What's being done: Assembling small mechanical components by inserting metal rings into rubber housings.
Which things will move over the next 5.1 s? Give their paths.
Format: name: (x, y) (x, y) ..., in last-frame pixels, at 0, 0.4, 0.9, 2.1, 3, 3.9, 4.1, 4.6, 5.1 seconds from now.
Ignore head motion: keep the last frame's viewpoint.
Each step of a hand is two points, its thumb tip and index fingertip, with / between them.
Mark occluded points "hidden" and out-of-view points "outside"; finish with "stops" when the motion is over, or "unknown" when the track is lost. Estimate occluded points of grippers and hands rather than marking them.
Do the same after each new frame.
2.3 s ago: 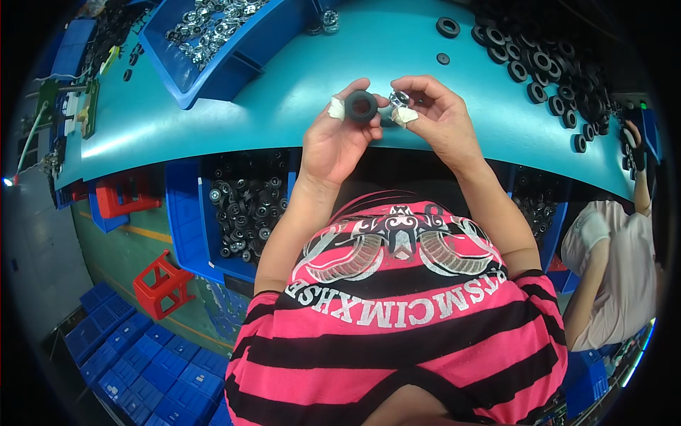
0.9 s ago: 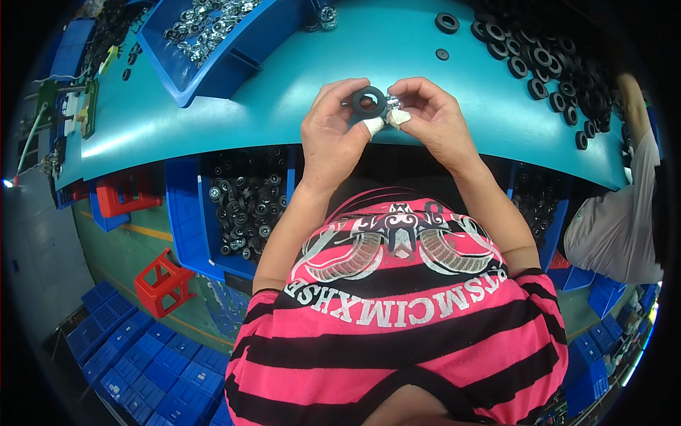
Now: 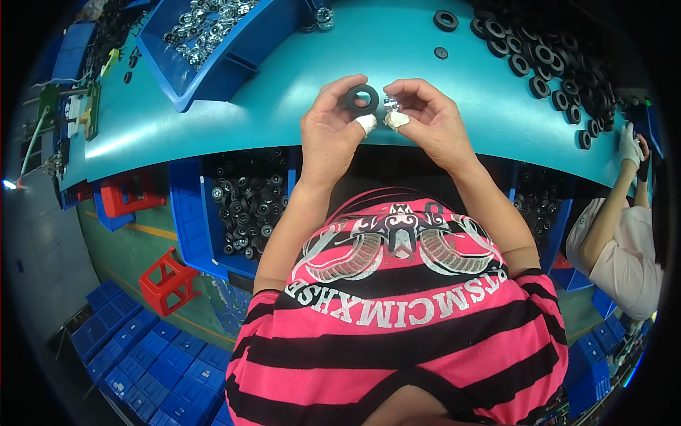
left hand: (372, 122)/(363, 80) (377, 122)/(366, 82) (371, 119)/(360, 77) (374, 125)/(365, 84) (366, 123)/(358, 81) (376, 120)/(360, 90) (377, 119)/(358, 91) (373, 120)/(357, 90) (376, 124)/(376, 88)
right hand: (394, 124)/(386, 94) (394, 124)/(381, 93) (388, 123)/(377, 94) (387, 118)/(385, 91) (404, 107)/(396, 83) (406, 112)/(397, 85) (404, 115)/(395, 87) (399, 120)/(393, 91) (390, 121)/(389, 96)

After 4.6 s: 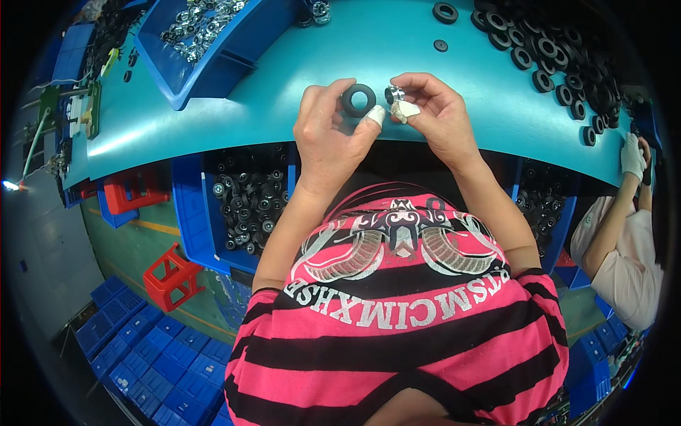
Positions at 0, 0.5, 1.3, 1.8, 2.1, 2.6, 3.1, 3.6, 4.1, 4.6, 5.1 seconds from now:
black rubber tire: (359, 100) (371, 99) (359, 98) (363, 100) (359, 100) (363, 97) (363, 95) (375, 98) (381, 99) (378, 96) (378, 94)
chrome wheel hub: (394, 95) (385, 101) (361, 102) (362, 105) (360, 104) (366, 102) (371, 100) (376, 98) stops
left hand: (371, 114)/(355, 84) (375, 119)/(375, 81) (361, 105)/(365, 85) (359, 110)/(366, 84) (362, 100)/(366, 87) (363, 92)/(372, 82) (372, 100)/(373, 74) (384, 115)/(374, 75) (383, 124)/(378, 78) (380, 111)/(377, 74) (383, 115)/(377, 76)
right hand: (399, 114)/(392, 85) (389, 116)/(388, 90) (383, 116)/(376, 96) (377, 108)/(375, 98) (377, 113)/(373, 102) (382, 112)/(377, 101) (385, 107)/(376, 90) (383, 98)/(375, 88) (382, 96)/(379, 93) (377, 97)/(376, 92) (382, 96)/(376, 87)

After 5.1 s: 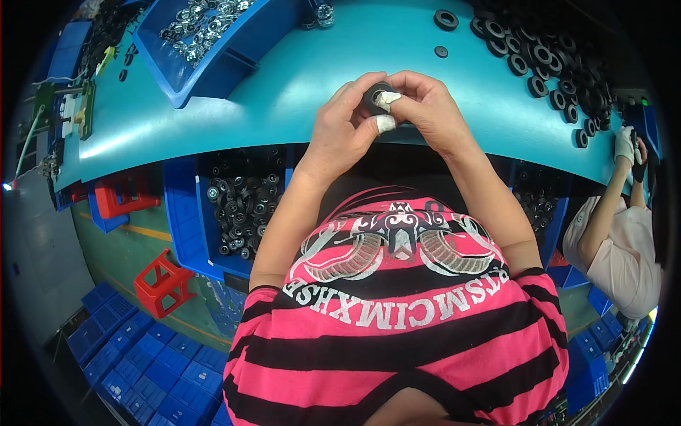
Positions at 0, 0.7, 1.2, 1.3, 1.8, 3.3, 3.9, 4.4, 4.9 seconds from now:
black rubber tire: (380, 98) (380, 92) (379, 96) (376, 93) (286, 144) hidden hidden hidden hidden
chrome wheel hub: (380, 99) (380, 93) (379, 97) (363, 104) (287, 144) hidden hidden hidden hidden
black rubber tire: (446, 19) (446, 19) (446, 19) (446, 19) (446, 19) (351, 117) (356, 110) stops
chrome wheel hub: hidden hidden hidden hidden (326, 13) (342, 24) (396, 84) (399, 97) (387, 106)
left hand: (384, 119)/(379, 80) (378, 114)/(374, 78) (378, 111)/(375, 74) (377, 108)/(371, 71) (297, 161)/(281, 130) (315, 114)/(347, 92) (324, 107)/(357, 88) (381, 130)/(355, 98) (356, 117)/(359, 92)
right hand: (384, 100)/(377, 91) (386, 97)/(374, 94) (381, 96)/(373, 91) (385, 90)/(372, 88) (452, 47)/(449, 31) (338, 38)/(341, 19) (403, 99)/(387, 74) (405, 113)/(393, 87) (389, 124)/(382, 92)

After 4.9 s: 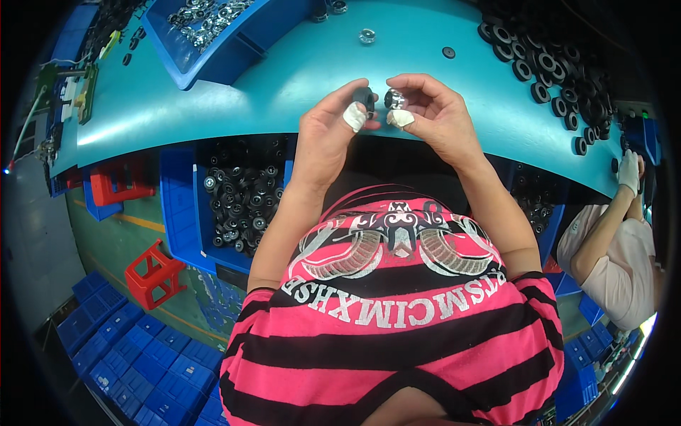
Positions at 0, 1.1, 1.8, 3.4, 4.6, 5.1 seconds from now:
black rubber tire: (363, 103) (368, 97) (363, 98) (382, 85) (377, 87) (284, 158)
chrome wheel hub: (395, 99) (370, 101) (367, 101) (384, 86) (381, 87) (285, 158)
left hand: (363, 107)/(366, 84) (363, 98)/(375, 81) (370, 96)/(375, 84) (384, 102)/(379, 67) (375, 95)/(377, 71) (269, 160)/(272, 137)
right hand: (395, 117)/(390, 86) (388, 108)/(383, 93) (384, 110)/(377, 98) (388, 90)/(382, 80) (402, 86)/(387, 72) (409, 69)/(399, 58)

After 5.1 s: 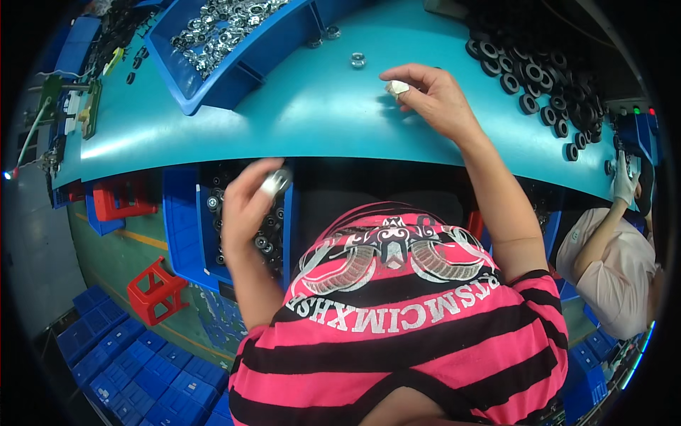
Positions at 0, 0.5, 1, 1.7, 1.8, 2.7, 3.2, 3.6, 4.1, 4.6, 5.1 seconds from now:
chrome wheel hub: (358, 60) (365, 25) hidden hidden hidden hidden hidden hidden hidden hidden hidden
handful of chrome wheel hubs: hidden hidden outside outside outside outside (384, 11) (390, 18) (372, 22) stops
left hand: (265, 182)/(267, 160) (192, 119)/(186, 94) (263, 12)/(241, 19) outside outside outside (375, 25)/(361, 2) (362, 30)/(356, 4) (314, 6)/outside (315, 13)/outside (310, 10)/outside
right hand: (392, 90)/(382, 80) (359, 31)/(359, 17) outside (270, 3)/outside outside (374, 44)/outside (385, 45)/outside (399, 36)/(391, 5) outside (402, 1)/outside (414, 5)/(415, 2)

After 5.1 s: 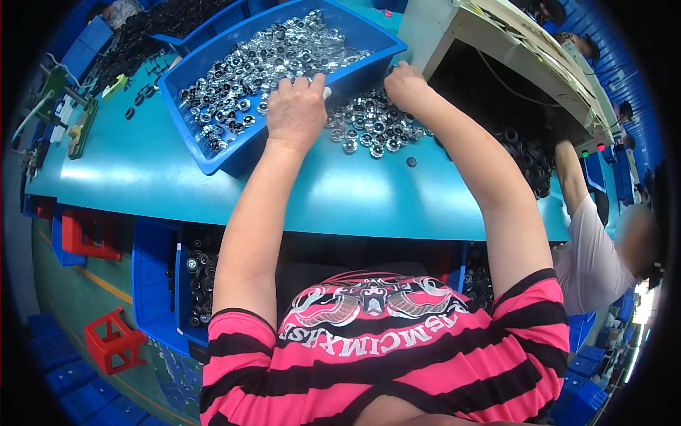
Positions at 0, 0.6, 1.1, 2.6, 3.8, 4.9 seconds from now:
handful of chrome wheel hubs: hidden hidden hidden (303, 33) (386, 60) (378, 106)
left hand: (318, 95)/(319, 80) (328, 95)/(330, 80) (334, 99)/(331, 89) (285, 24)/(270, 33) (389, 53)/(373, 47) (352, 105)/(358, 90)
right hand: (397, 95)/(398, 92) (400, 85)/(400, 84) (380, 54)/(367, 51) (314, 49)/(306, 16) (375, 91)/(378, 56) (400, 109)/(398, 97)

